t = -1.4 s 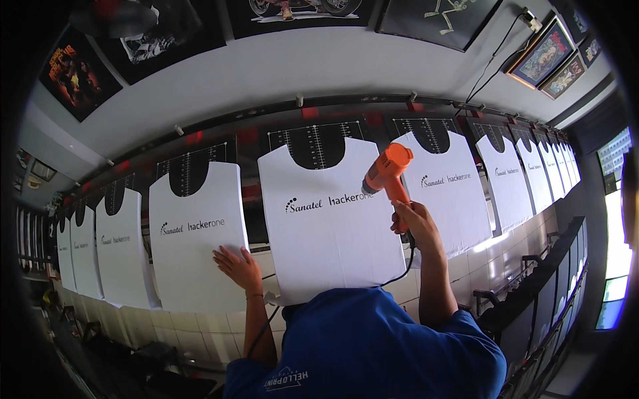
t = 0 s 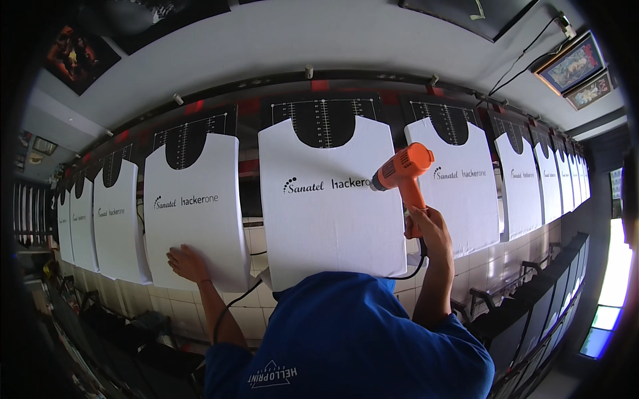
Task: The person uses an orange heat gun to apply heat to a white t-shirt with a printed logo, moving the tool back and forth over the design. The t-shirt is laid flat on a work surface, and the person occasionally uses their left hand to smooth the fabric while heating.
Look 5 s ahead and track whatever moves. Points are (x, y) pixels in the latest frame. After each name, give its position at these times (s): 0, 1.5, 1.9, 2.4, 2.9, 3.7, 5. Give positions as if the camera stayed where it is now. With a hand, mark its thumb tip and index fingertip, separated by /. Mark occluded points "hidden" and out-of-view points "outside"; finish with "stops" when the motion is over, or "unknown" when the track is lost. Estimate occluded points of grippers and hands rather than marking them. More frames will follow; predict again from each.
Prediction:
orange heat gun: (405, 172) (384, 168) (382, 168) (375, 169) (367, 167) (364, 165) (338, 169)
right hand: (412, 206)/(407, 215) (396, 205)/(392, 209) (393, 206)/(390, 211) (385, 206)/(383, 211) (382, 204)/(380, 208) (374, 207)/(375, 212) (352, 209)/(352, 214)

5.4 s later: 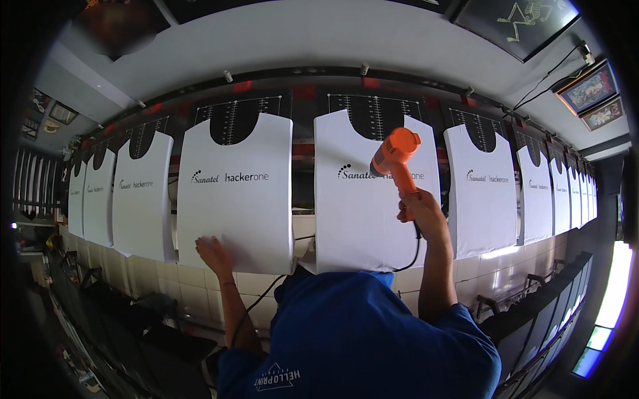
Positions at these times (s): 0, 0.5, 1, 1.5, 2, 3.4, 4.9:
orange heat gun: (395, 156) (395, 158) (391, 158) (383, 158) (375, 159) (360, 156) (359, 148)
left hand: (214, 238)/(200, 237) (188, 224)/(176, 227) stops
right hand: (403, 190)/(401, 199) (403, 192)/(400, 199) (397, 195)/(395, 201) (394, 193)/(392, 201) (387, 194)/(386, 202) (374, 194)/(374, 198) (368, 188)/(370, 193)

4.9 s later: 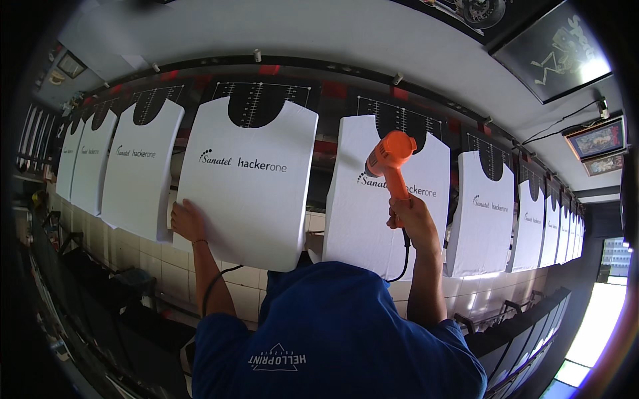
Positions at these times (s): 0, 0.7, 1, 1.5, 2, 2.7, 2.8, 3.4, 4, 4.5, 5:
orange heat gun: (390, 158) (395, 155) (398, 157) (403, 173) (362, 181) (271, 145) (278, 150) (288, 153) (286, 158) (278, 154) (268, 152)
left hand: (185, 201)/(175, 204) (185, 202)/(174, 204) (192, 201)/(176, 202) (233, 220)/(220, 208) (257, 259)/(257, 241) (184, 210)/(187, 198) (159, 197)/(159, 187) (125, 200)/(118, 202) (126, 200)/(119, 200) unknown
right hand: (394, 199)/(392, 204) (399, 194)/(396, 202) (399, 197)/(397, 204) (407, 213)/(401, 215) (363, 224)/(356, 223) (265, 182)/(269, 194) (270, 188)/(274, 200) (277, 191)/(282, 201) (275, 197)/(281, 206) (271, 194)/(276, 199) (263, 191)/(270, 197)

